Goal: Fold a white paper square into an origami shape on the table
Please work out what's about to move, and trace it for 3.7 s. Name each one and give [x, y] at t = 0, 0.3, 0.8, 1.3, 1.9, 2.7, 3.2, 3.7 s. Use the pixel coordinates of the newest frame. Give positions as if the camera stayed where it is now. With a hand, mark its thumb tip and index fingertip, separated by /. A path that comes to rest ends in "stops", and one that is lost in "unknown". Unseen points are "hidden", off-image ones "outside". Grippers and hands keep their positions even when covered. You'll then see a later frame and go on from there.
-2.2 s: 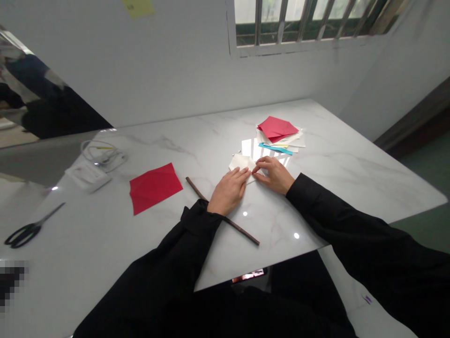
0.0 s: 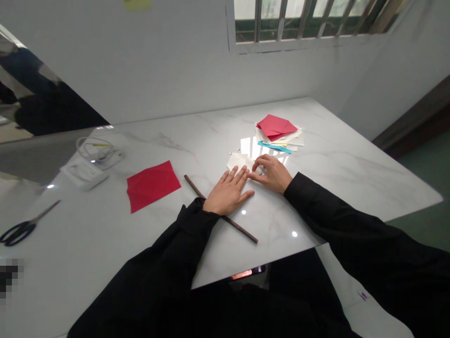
left hand: [253, 192]/[252, 171] [253, 192]/[251, 171] [253, 192]/[251, 171] [248, 184]/[247, 170] [239, 175]/[242, 174] [232, 175]/[240, 171] [231, 174]/[241, 173] [243, 177]/[244, 172]
right hand: [248, 174]/[254, 173] [252, 173]/[253, 172] [259, 169]/[253, 172] [260, 171]/[253, 174] [250, 186]/[244, 186] [255, 175]/[249, 176] [249, 188]/[246, 184] [250, 180]/[250, 182]

